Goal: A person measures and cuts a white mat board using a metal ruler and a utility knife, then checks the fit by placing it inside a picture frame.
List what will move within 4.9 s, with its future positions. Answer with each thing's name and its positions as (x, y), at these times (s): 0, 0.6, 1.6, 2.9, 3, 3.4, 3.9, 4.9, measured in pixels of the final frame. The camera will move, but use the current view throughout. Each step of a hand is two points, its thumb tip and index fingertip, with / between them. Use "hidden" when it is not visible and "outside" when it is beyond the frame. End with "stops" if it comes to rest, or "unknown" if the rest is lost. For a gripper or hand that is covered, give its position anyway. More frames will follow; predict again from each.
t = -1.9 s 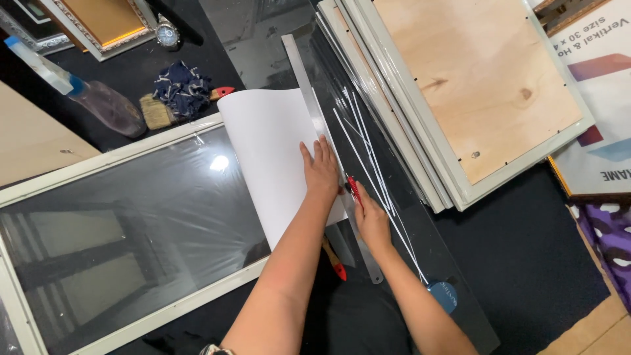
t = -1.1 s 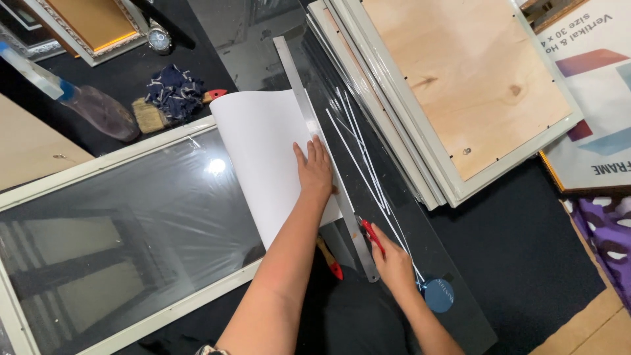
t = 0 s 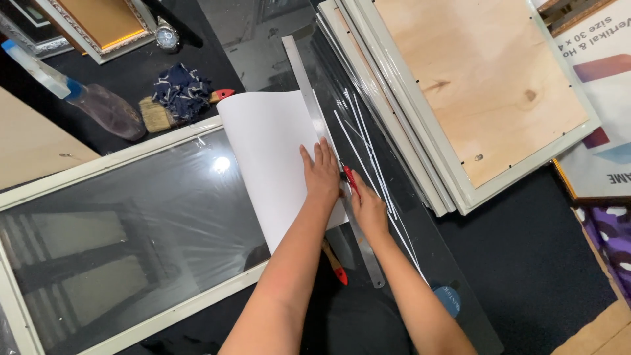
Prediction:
red utility knife: (351, 180) (363, 214) (351, 173) (321, 103) (320, 105) (329, 124) (342, 165) (321, 100)
left hand: (330, 173)/(331, 147) (341, 195)/(329, 148) (331, 180)/(328, 149) (316, 138)/(318, 120) (316, 138)/(317, 120) (317, 141)/(317, 121) (317, 148)/(318, 121) (315, 142)/(316, 121)
right hand: (354, 193)/(353, 172) (366, 228)/(365, 207) (347, 198)/(354, 167) (322, 112)/(322, 99) (323, 115)/(322, 101) (333, 136)/(332, 121) (347, 180)/(346, 163) (322, 110)/(323, 96)

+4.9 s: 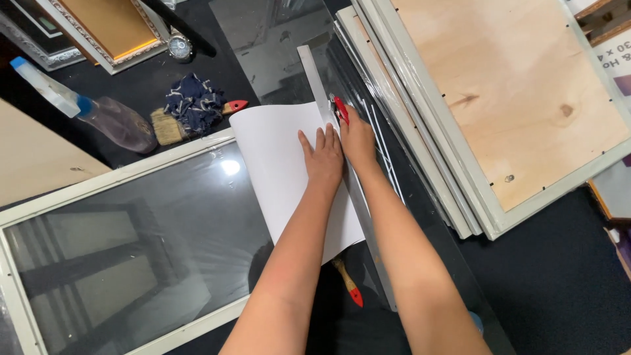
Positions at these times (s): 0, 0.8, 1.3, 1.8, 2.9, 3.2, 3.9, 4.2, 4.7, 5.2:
red utility knife: (341, 110) (353, 155) (365, 190) (365, 190) (391, 262) (395, 218) (371, 132) (350, 123) (353, 132) (341, 117)
left hand: (333, 154)/(335, 132) (333, 160)/(336, 132) (340, 173)/(336, 141) (345, 178)/(345, 154) (352, 198)/(340, 150) (355, 198)/(343, 152) (347, 186)/(339, 152) (344, 170)/(341, 150) (334, 139)/(332, 129) (330, 136)/(328, 118)
right hand: (342, 120)/(343, 106) (357, 167)/(356, 150) (370, 206)/(369, 187) (369, 204)/(369, 186) (396, 281)/(398, 257) (393, 228)/(395, 211) (362, 146)/(375, 125) (341, 147)/(354, 117) (347, 156)/(357, 127) (340, 125)/(345, 113)

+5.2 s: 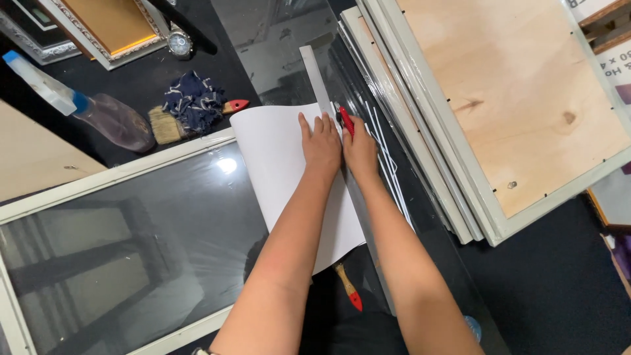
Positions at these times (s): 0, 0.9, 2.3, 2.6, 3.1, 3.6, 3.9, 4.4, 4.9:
white mat board sheet: (296, 184) (297, 184) (296, 185) (296, 184) (295, 182) (297, 177) (307, 180) (311, 173) (328, 168)
long metal ruler: (348, 179) (349, 179) (348, 179) (350, 177) (350, 176) (357, 184) (369, 185) (344, 186) (344, 186)
red utility knife: (346, 121) (346, 116) (349, 143) (364, 136) (390, 190) (410, 216) stops
left hand: (334, 140)/(332, 122) (327, 140)/(332, 121) (327, 143)/(331, 122) (326, 149)/(332, 122) (334, 159)/(331, 121) (343, 173)/(342, 159) (361, 250)/(355, 205) (366, 256)/(359, 203) (305, 243)/(272, 225)
right hand: (345, 129)/(349, 117) (346, 126)/(348, 112) (354, 157)/(352, 141) (353, 157)/(369, 133) (390, 207)/(396, 186) (363, 242)/(366, 221) (372, 238)/(377, 219) (358, 195)/(366, 192) (386, 192)/(391, 187)

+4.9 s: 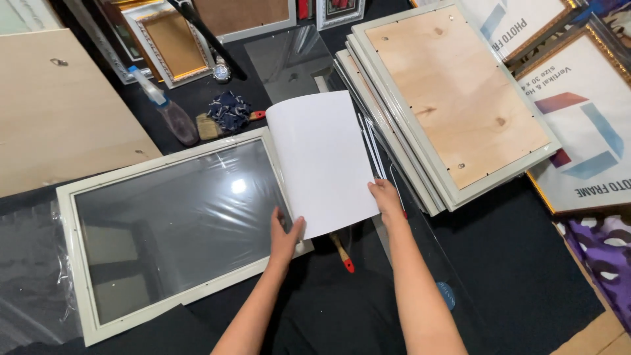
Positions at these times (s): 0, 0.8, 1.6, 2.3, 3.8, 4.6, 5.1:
white mat board sheet: (322, 163) (435, 181) (210, 192) (177, 214) (174, 216) (171, 218) (178, 220)
left hand: (304, 217)/(277, 208) (294, 232)/(339, 228) (103, 282)/(79, 248) (83, 292)/(76, 274) (142, 281)/(111, 266) (160, 260)/(135, 232) (164, 261)/(140, 223)
right hand: (370, 183)/(374, 182) (593, 174)/(610, 162) (341, 185)/(346, 177) (280, 200)/(287, 196) (282, 209)/(281, 196) (219, 227)/(231, 201) (199, 226)/(208, 200)

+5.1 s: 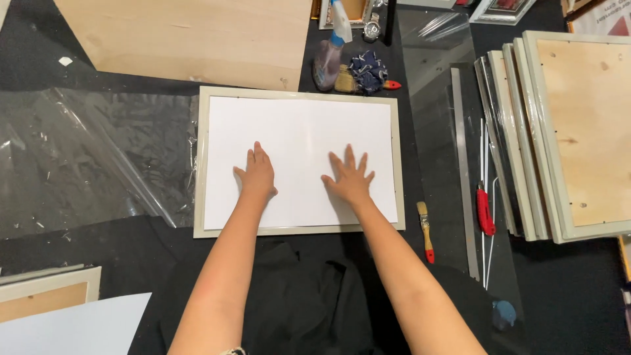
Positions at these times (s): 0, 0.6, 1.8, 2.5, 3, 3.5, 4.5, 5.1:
left hand: (273, 193)/(264, 151) (292, 182)/(288, 150) (268, 163)/(236, 135) (268, 143)/(255, 109) (238, 177)/(224, 162) (216, 209)/(201, 194) (213, 204)/(198, 186) (199, 196)/(195, 183)
right hand: (322, 176)/(332, 156) (348, 169)/(361, 149) (349, 171)/(361, 152) (350, 172)/(361, 152) (405, 185)/(404, 180) (389, 216)/(391, 205) (383, 215)/(393, 204) (391, 218)/(394, 207)

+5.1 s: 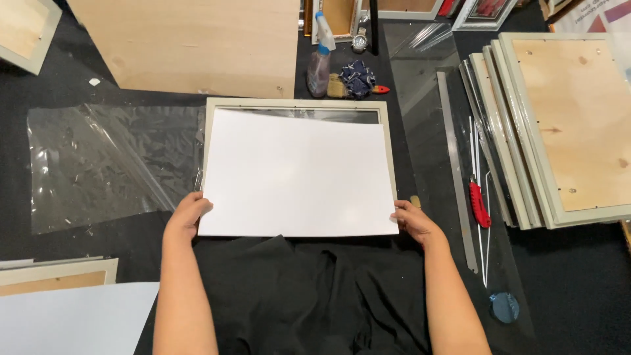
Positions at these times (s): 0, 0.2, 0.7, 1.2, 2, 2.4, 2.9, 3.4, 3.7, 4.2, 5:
white mat board sheet: (299, 176) (298, 179) (297, 179) (271, 174) (277, 186) (270, 225) (259, 246) (266, 285) (255, 293) (256, 304) (367, 223)
left hand: (209, 203)/(205, 193) (210, 184)/(207, 186) (216, 159)/(220, 161) (172, 150)/(181, 160) (142, 172)/(149, 187) (122, 230)/(112, 225) (132, 265)/(128, 239) (191, 282)/(167, 247) (286, 300)/(263, 266) (281, 318)/(267, 283) (365, 236)/(326, 207)
right hand: (388, 213)/(392, 203) (398, 190)/(403, 184) (384, 175)/(391, 176) (363, 150)/(364, 161) (410, 168)/(398, 171) (401, 213)/(418, 193) (307, 216)/(316, 193) (294, 258)/(286, 246) (291, 273)/(283, 262) (300, 279)/(298, 273) (397, 235)/(397, 230)

